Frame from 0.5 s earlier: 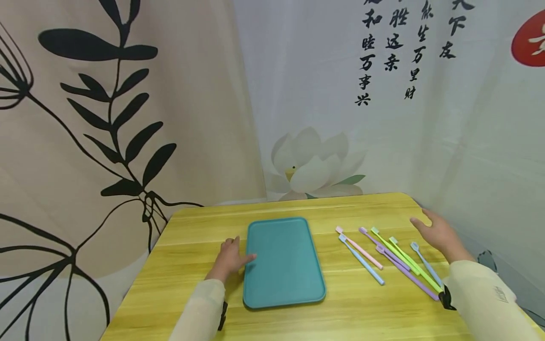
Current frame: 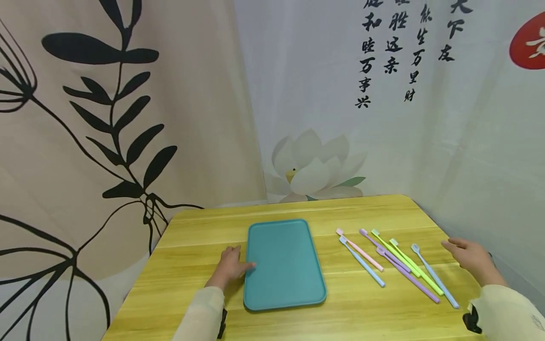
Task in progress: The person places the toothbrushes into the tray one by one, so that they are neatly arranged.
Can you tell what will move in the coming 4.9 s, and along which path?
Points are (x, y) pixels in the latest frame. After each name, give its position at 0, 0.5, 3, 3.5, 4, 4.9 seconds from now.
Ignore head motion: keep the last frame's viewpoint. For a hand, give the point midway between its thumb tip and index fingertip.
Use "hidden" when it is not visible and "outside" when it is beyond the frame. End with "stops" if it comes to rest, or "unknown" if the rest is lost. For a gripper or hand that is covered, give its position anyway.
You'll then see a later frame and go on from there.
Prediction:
light blue toothbrush: (435, 277) (435, 277) hidden (421, 248) (385, 233) (315, 235)

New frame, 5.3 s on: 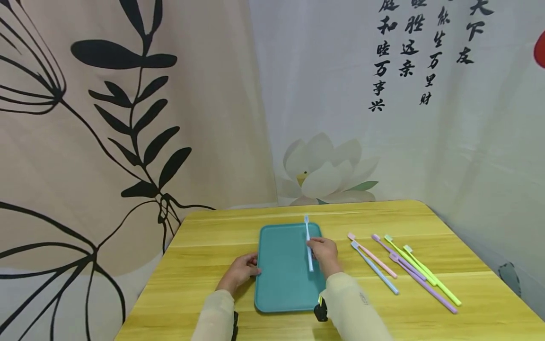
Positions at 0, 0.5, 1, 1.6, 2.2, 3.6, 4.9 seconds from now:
light blue toothbrush: (308, 243) (293, 251) (282, 257) (272, 263) (267, 267) stops
right hand: (303, 241) (288, 249) (277, 255) (267, 261) (263, 266) (286, 249) (389, 234)

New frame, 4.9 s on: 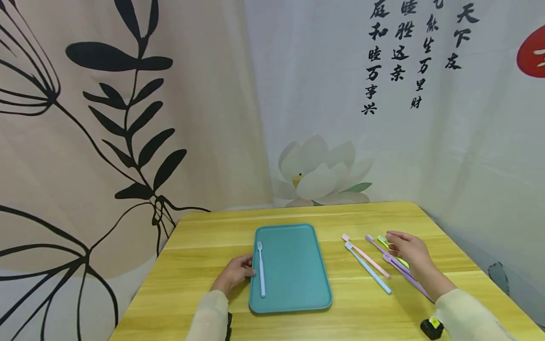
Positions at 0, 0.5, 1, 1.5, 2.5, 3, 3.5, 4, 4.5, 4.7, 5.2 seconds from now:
lime green toothbrush: (424, 275) (424, 275) (424, 275) (424, 275) (426, 271) (427, 269) (427, 258) (416, 246) (396, 239) (386, 238) (368, 237)
right hand: (381, 234) (408, 244) (417, 262) (414, 265) unknown

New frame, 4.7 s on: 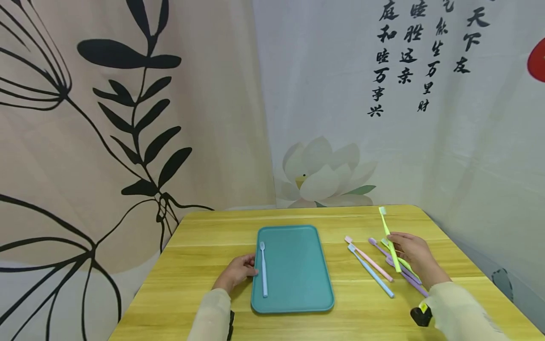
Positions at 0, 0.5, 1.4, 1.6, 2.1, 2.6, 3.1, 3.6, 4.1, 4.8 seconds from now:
lime green toothbrush: (390, 241) (373, 240) (338, 240) (330, 244) (311, 250) (297, 257) (285, 262) (277, 267) (274, 269) (272, 269)
right hand: (383, 235) (364, 235) (331, 235) (323, 238) (305, 246) (291, 253) (279, 258) (271, 263) (268, 266) (266, 265)

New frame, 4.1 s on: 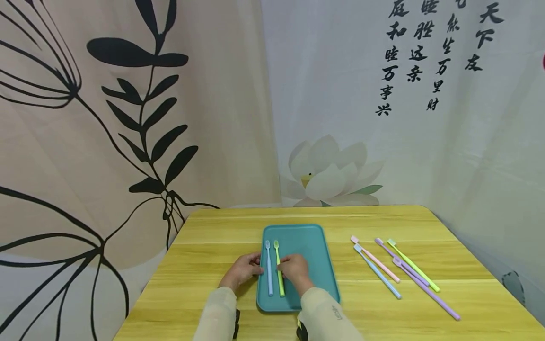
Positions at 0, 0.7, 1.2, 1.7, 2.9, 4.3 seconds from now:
right hand: (273, 265) (272, 264) (276, 260) (279, 256) (338, 236) (395, 236)

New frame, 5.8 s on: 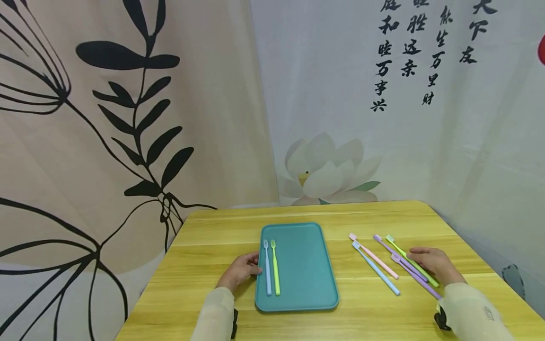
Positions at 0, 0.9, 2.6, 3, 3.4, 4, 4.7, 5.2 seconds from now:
lime green toothbrush: (412, 260) (413, 261) (423, 247) (413, 239) (401, 233) (378, 231) (354, 234) (339, 238)

